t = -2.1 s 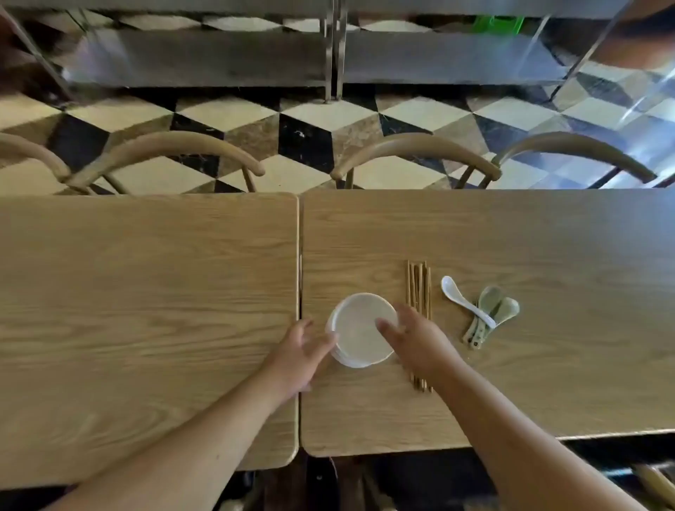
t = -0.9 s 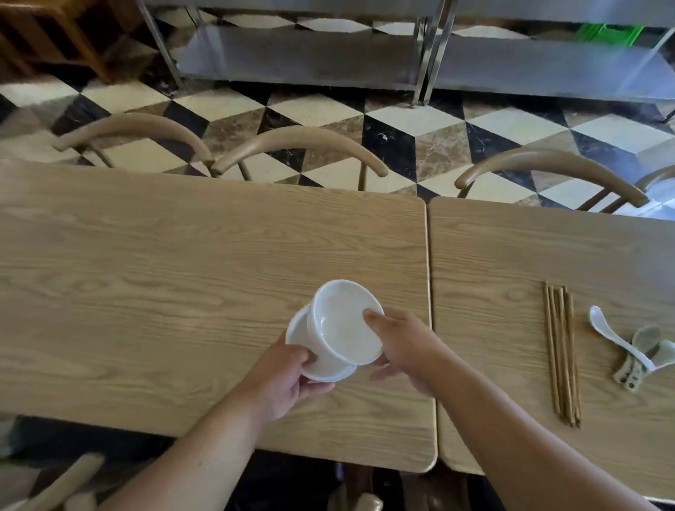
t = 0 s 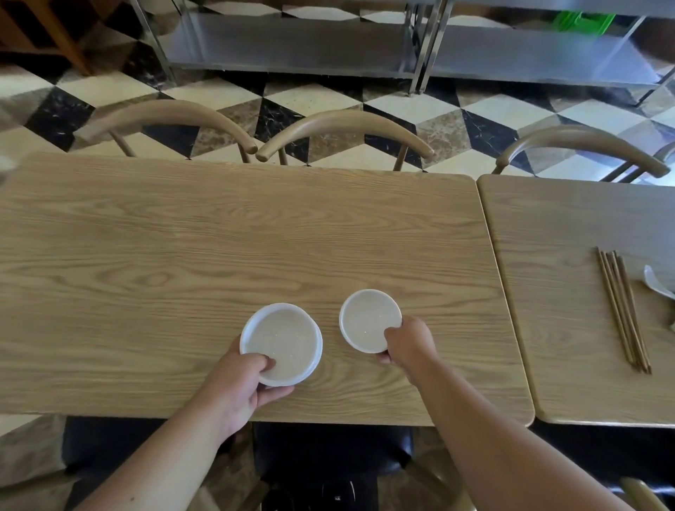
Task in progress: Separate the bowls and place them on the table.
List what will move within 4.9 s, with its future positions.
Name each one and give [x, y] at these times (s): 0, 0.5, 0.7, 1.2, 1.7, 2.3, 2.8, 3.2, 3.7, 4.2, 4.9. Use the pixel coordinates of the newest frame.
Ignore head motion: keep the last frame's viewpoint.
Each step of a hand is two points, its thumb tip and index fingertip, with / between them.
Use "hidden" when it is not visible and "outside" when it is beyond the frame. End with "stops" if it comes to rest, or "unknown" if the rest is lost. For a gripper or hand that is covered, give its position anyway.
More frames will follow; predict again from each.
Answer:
white bowl: [282, 343] [212, 328] [101, 316] outside outside [60, 307] [74, 316] [65, 313] stops
left hand: [269, 369]/[267, 338] [195, 354]/[204, 318] [70, 329]/[86, 303] outside outside outside outside outside outside outside outside
right hand: [396, 343]/[384, 328] [199, 308]/[227, 296] [125, 298]/[137, 304] outside outside [67, 330]/[76, 316] [83, 337]/[101, 316] outside outside outside outside

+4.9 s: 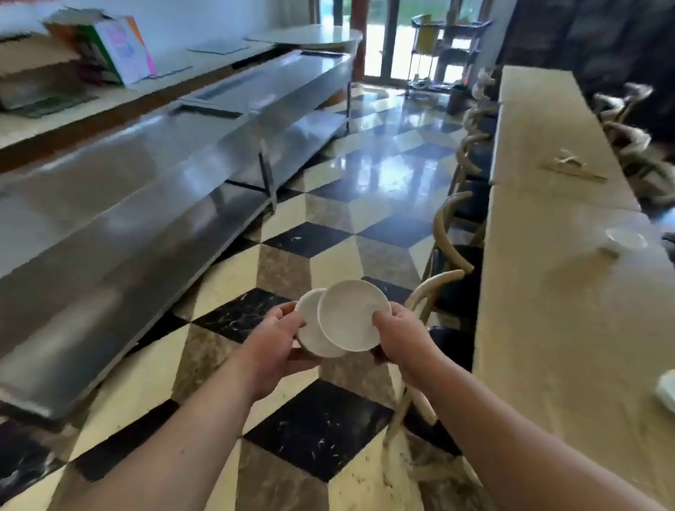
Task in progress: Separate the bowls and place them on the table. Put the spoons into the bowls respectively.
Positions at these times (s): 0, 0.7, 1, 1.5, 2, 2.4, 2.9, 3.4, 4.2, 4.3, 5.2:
white bowl: [353, 315] [531, 366] [535, 375] [538, 374] [538, 374] [538, 374] [538, 374] [538, 374] [538, 374] [538, 374] hidden
white bowl: [313, 325] [484, 314] [504, 307] [483, 241] [472, 188] [506, 205] [518, 218] [527, 213] stops
left hand: [307, 317]/[306, 307] [475, 303]/[474, 299] [493, 295]/[495, 292] [475, 229]/[480, 232] [466, 176]/[469, 178] [501, 194]/[503, 198] [511, 209]/[514, 215] [506, 170]/[522, 182] [372, 272]/[410, 313] [358, 307]/[402, 350] unknown
right hand: [372, 313]/[365, 308] [541, 381]/[546, 380] [541, 396]/[546, 391] [515, 258]/[507, 263] [475, 196]/[483, 197] [509, 213]/[516, 215] [515, 223]/[525, 228] [508, 168]/[518, 190] [328, 289]/[311, 351] [303, 324]/[280, 404] unknown

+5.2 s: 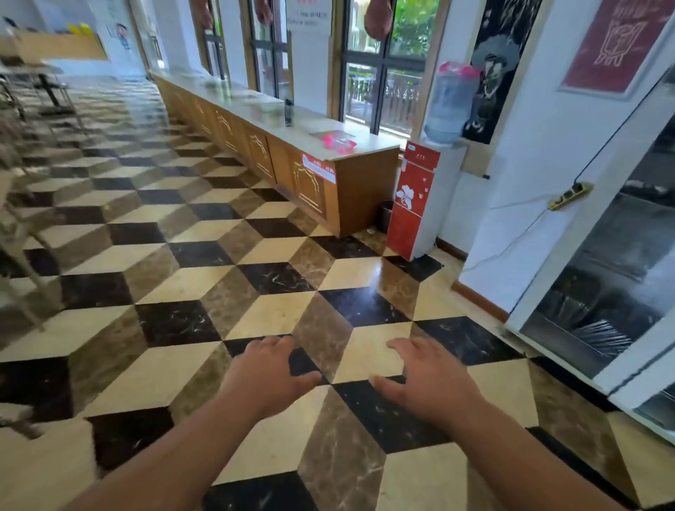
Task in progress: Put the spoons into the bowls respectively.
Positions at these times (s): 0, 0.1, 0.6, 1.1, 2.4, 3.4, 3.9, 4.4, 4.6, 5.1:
left hand: [324, 371]/[297, 343] [315, 327]/[291, 309] [212, 253]/[185, 249] [77, 228]/[42, 232] outside unknown
right hand: [369, 374]/[386, 344] [352, 325]/[366, 303] [247, 236]/[245, 227] [108, 207]/[102, 201] outside unknown

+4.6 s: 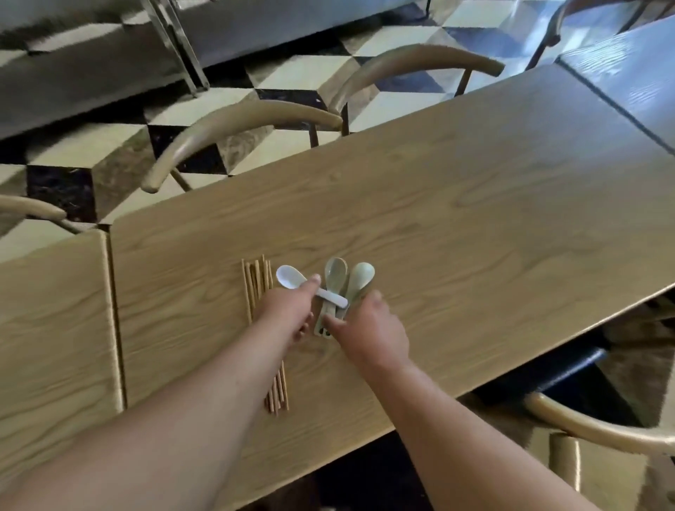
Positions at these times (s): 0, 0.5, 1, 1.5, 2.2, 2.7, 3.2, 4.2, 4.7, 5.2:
white ceramic spoon: [306, 284] [304, 278] [289, 279] outside outside outside outside outside outside outside
green ceramic spoon: [356, 284] [340, 268] [314, 279] [33, 388] outside outside outside stops
green ceramic spoon: [333, 284] [320, 280] [300, 280] outside outside outside outside outside outside outside
left hand: [315, 276]/[311, 309] [322, 299]/[321, 309] [311, 302]/[319, 308] [11, 444]/[29, 436] outside outside outside outside outside unknown
right hand: [321, 315]/[362, 311] [328, 306]/[349, 290] [317, 324]/[320, 315] [0, 479]/[29, 453] outside outside outside outside outside unknown

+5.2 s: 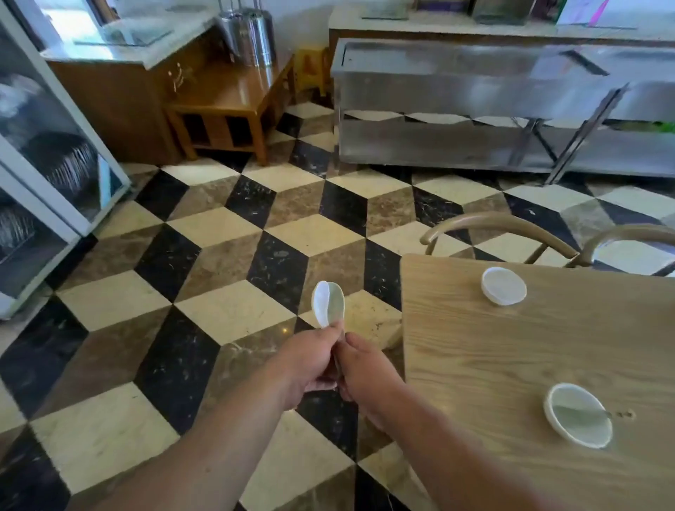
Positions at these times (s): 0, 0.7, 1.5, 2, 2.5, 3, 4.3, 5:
white ceramic spoon: [321, 307] [339, 153] [453, 71] [528, 124] [619, 169] [634, 172] outside outside
green ceramic spoon: [336, 311] [352, 181] [466, 114] [527, 181] [596, 234] [549, 265] [493, 287] [493, 287]
left hand: [339, 318]/[349, 341] [341, 178]/[344, 192] [447, 100]/[444, 105] [512, 161]/[508, 166] [586, 210]/[575, 213] [586, 238]/[579, 237] outside outside
right hand: [334, 340]/[323, 355] [344, 184]/[331, 187] [441, 104]/[437, 103] [505, 158]/[504, 150] [580, 202]/[579, 198] [537, 235]/[538, 234] outside outside

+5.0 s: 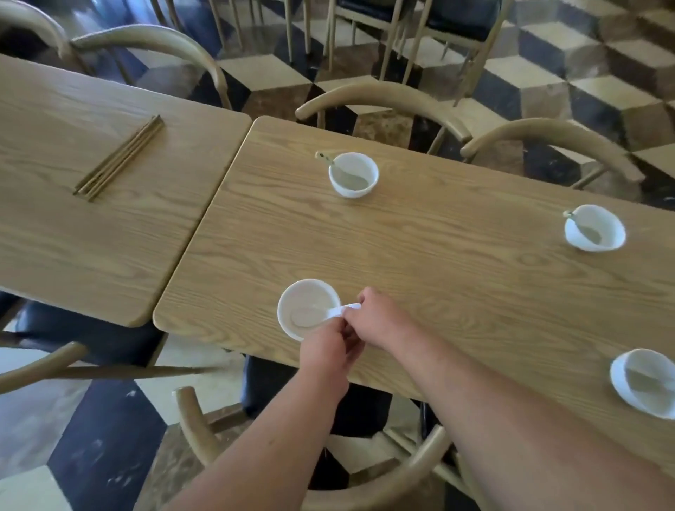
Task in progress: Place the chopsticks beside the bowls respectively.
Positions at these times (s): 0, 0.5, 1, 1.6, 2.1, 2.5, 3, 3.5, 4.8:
white ceramic spoon: [325, 313] [339, 308] stops
left hand: [349, 322]/[356, 319] outside outside outside outside outside outside outside outside
right hand: [347, 309]/[357, 304] outside outside outside outside outside outside outside outside

